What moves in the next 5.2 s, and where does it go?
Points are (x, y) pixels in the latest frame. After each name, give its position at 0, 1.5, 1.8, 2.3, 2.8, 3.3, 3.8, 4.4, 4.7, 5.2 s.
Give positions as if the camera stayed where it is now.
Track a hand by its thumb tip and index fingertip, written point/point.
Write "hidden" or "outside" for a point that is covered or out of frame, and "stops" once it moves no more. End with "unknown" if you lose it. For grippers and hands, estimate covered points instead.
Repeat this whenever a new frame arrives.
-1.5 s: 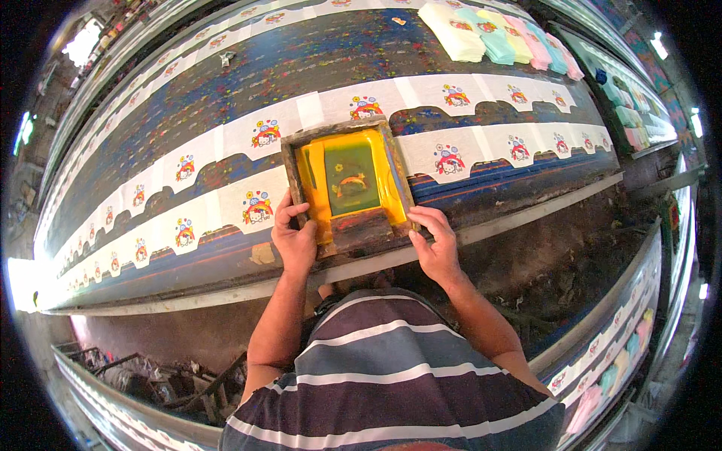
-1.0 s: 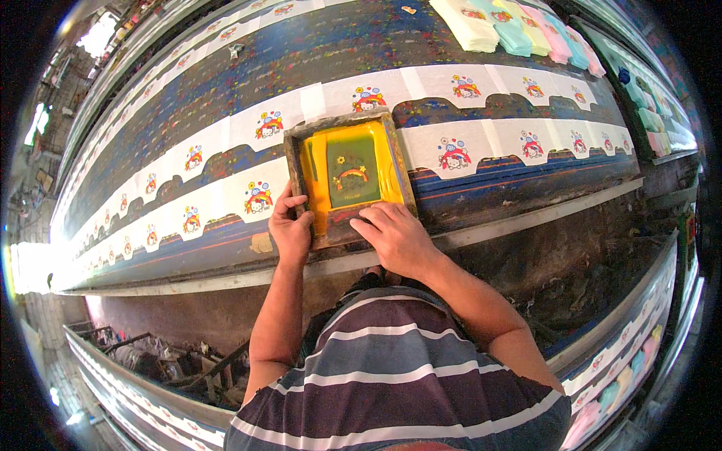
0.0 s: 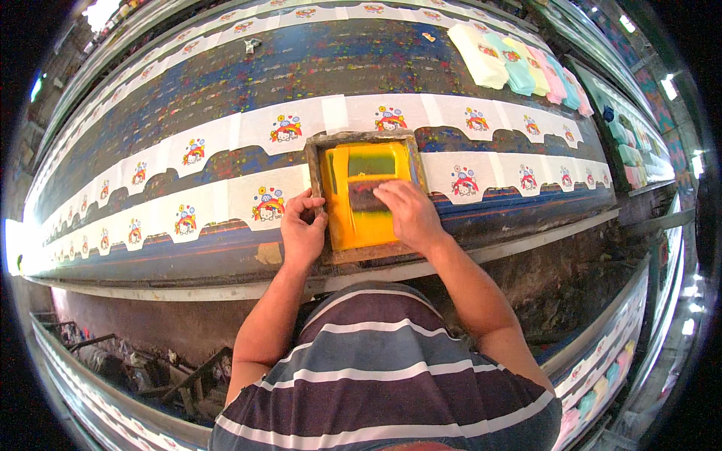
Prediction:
wooden screen printing frame with yellow ink: (368, 194) (423, 189) (453, 185) (447, 184) (447, 186) (450, 189) (458, 189) stops
dark wooden squeegee: (373, 195) (460, 221) (460, 221) (460, 221) (459, 216) (462, 229) (453, 158) (459, 173) (447, 170) (454, 228)
left hand: (321, 214)/(319, 202) (373, 222)/(377, 206) (408, 213)/(411, 197) (409, 212)/(411, 196) (410, 215)/(411, 201) (410, 206)/(406, 187) (419, 209)/(411, 179) (422, 208)/(413, 182) (417, 210)/(409, 183) (417, 206)/(412, 181)
right hand: (393, 206)/(379, 190) (466, 238)/(470, 220) (493, 231)/(496, 215) (487, 248)/(490, 228) (479, 223)/(467, 210) (484, 239)/(471, 224) (475, 165)/(464, 149) (483, 166)/(470, 159) (474, 171)/(459, 159) (482, 228)/(468, 216)

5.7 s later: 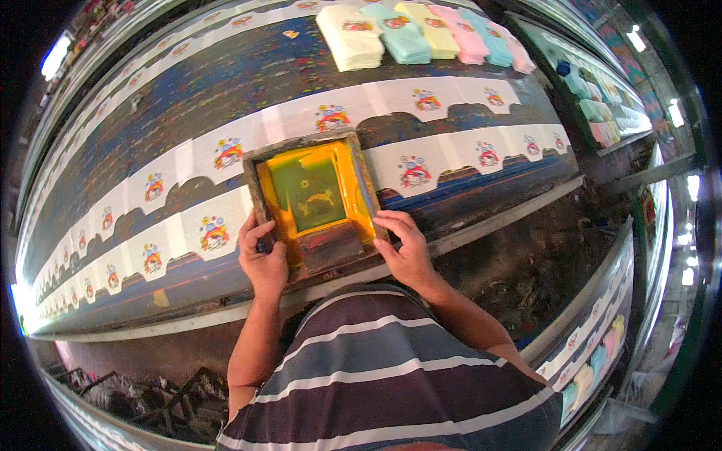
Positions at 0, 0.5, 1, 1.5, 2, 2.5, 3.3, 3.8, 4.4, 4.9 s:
wooden screen printing frame with yellow ink: (315, 203) (402, 179) (411, 175) (401, 179) (399, 177) (399, 178) (407, 180) (406, 178) (469, 159) (481, 159)
dark wooden squeegee: (331, 246) (331, 246) (331, 246) (416, 216) (415, 219) (411, 217) (404, 171) (413, 224) (454, 201) (454, 201)
left hand: (275, 242)/(271, 225) (364, 214)/(365, 199) (369, 211)/(369, 197) (367, 217)/(365, 201) (365, 215)/(363, 202) (363, 213)/(361, 203) (375, 213)/(378, 204) (372, 214)/(374, 193) (435, 190)/(442, 176) (445, 190)/(448, 174)
right hand: (377, 241)/(376, 219) (456, 217)/(456, 198) (458, 225)/(458, 209) (442, 221)/(432, 209) (444, 219)/(429, 206) (436, 222)/(423, 209) (429, 172)/(410, 163) (438, 235)/(430, 216) (507, 197)/(508, 181) (520, 196)/(521, 182)

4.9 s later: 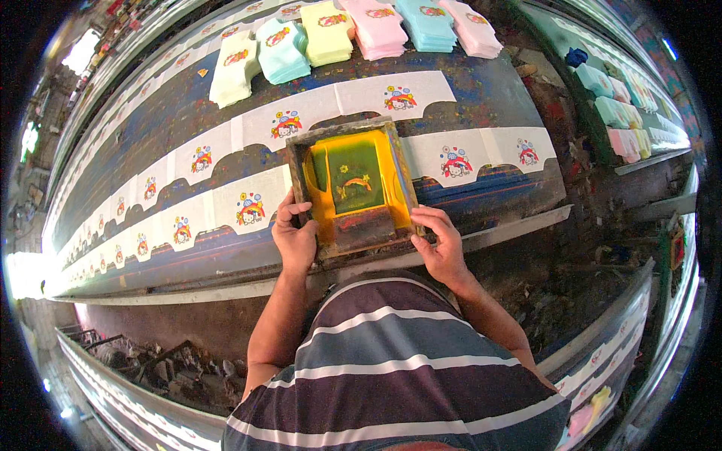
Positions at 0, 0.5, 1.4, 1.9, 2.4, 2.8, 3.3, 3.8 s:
wooden screen printing frame with yellow ink: (353, 187) (349, 186) (355, 188) (358, 189) (355, 187) (349, 184) (437, 166) (450, 167)
dark wooden squeegee: (363, 228) (363, 228) (375, 223) (367, 142) (380, 223) (437, 213) stops
left hand: (312, 223)/(308, 207) (309, 223)/(303, 208) (316, 221)/(312, 211) (317, 214)/(308, 196) (316, 213)/(306, 194) (314, 221)/(310, 202) (398, 202)/(401, 187) (405, 202)/(407, 185)
right hand: (413, 238)/(413, 218) (386, 256)/(376, 237) (378, 234)/(360, 217) (372, 148)/(349, 137) (379, 232)/(357, 220) (396, 228)/(394, 208) (487, 214)/(491, 196) (506, 211)/(507, 195)

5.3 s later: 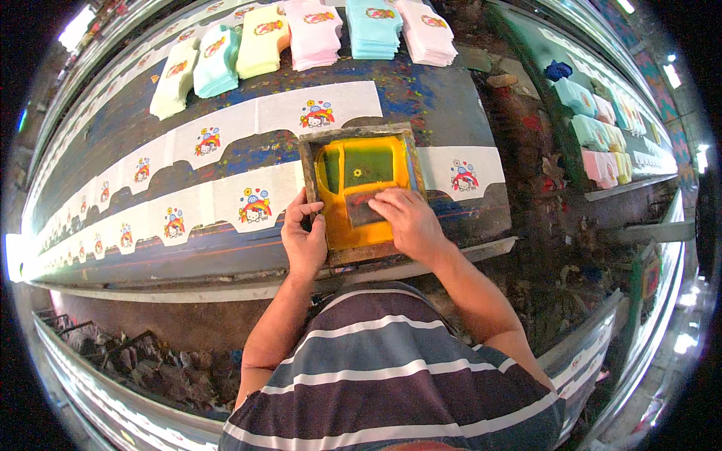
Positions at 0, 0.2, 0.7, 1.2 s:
dark wooden squeegee: (373, 206) (365, 170) (366, 196) (373, 239)
right hand: (391, 220)/(373, 202) (385, 175)/(368, 159) (385, 202)/(367, 189) (383, 264)/(375, 243)

